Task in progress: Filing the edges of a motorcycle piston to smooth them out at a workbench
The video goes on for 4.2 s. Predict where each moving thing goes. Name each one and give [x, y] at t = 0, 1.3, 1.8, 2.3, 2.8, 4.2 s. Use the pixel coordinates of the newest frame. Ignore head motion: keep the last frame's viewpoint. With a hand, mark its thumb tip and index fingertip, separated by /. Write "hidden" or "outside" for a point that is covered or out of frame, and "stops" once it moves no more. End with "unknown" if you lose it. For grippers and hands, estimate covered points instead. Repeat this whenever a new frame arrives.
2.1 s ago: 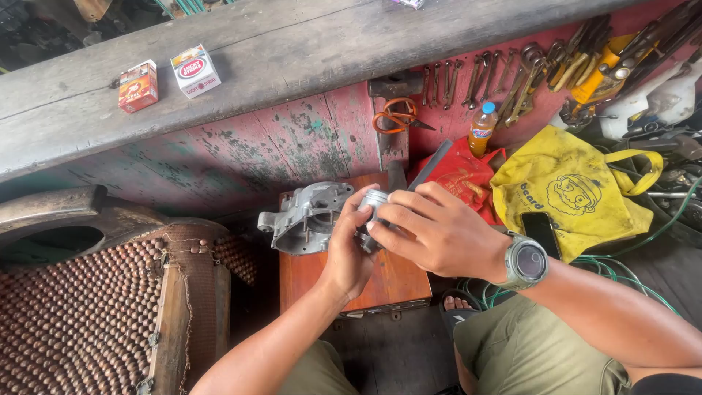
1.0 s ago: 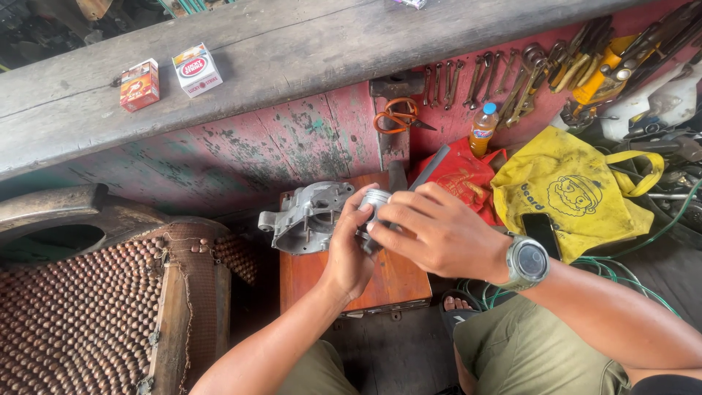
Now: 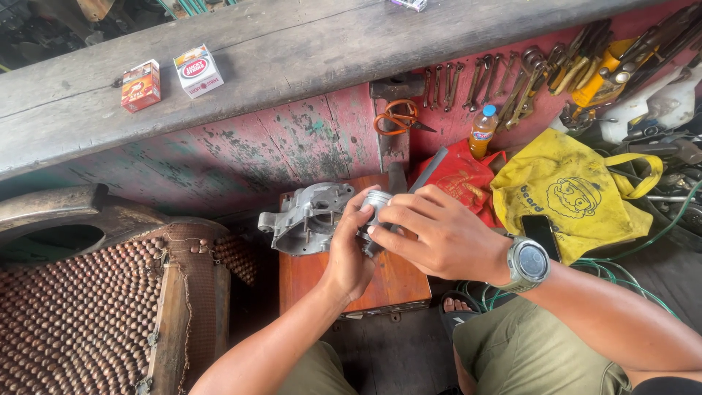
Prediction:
right hand: [394, 225]/[374, 230] [396, 214]/[383, 212] [395, 219]/[382, 217] [389, 226]/[375, 227] [393, 218]/[382, 216] [395, 220]/[379, 221]

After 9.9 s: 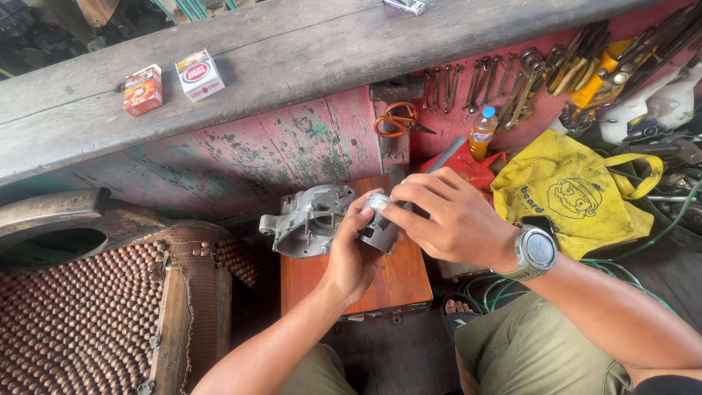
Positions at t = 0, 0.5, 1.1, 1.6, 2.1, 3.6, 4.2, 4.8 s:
flat gray metal file: [432, 170] [425, 178] [430, 173] [429, 174] [422, 181] [427, 177] [433, 171] [423, 180]
right hand: [401, 211]/[386, 208] [395, 221]/[380, 220] [394, 217]/[383, 212] [395, 219]/[383, 214] [393, 225]/[377, 225] [394, 222]/[382, 219] [400, 212]/[386, 210] [392, 223]/[376, 222]

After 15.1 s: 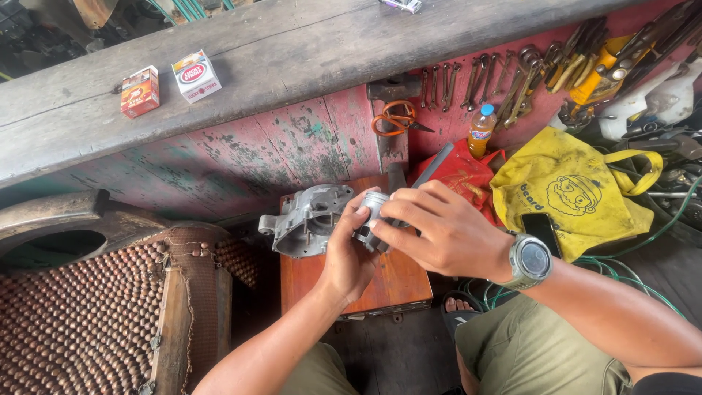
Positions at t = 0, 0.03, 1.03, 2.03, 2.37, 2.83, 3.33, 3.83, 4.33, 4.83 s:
silver motorcycle piston: [372, 216] [372, 217] [372, 216] [372, 217] [372, 219] [396, 213] [416, 215] [403, 206] [377, 207] [371, 209]
flat gray metal file: [420, 181] [422, 178] [419, 183] [423, 179] [424, 178] [447, 182] [487, 176] [458, 188] [433, 171] [426, 174]
left hand: [363, 209]/[378, 188] [364, 209]/[378, 188] [364, 210]/[378, 190] [363, 209]/[377, 188] [363, 211]/[376, 190] [385, 203]/[397, 185] [407, 208]/[420, 188] [397, 204]/[403, 176] [365, 203]/[381, 188] [360, 204]/[380, 194]
right hand: [391, 224]/[375, 223] [392, 222]/[376, 221] [391, 226]/[375, 228] [392, 223]/[379, 223] [391, 222]/[380, 221] [411, 222]/[399, 222] [450, 218]/[432, 207] [426, 233]/[410, 223] [403, 207]/[389, 206] [391, 215]/[380, 216]

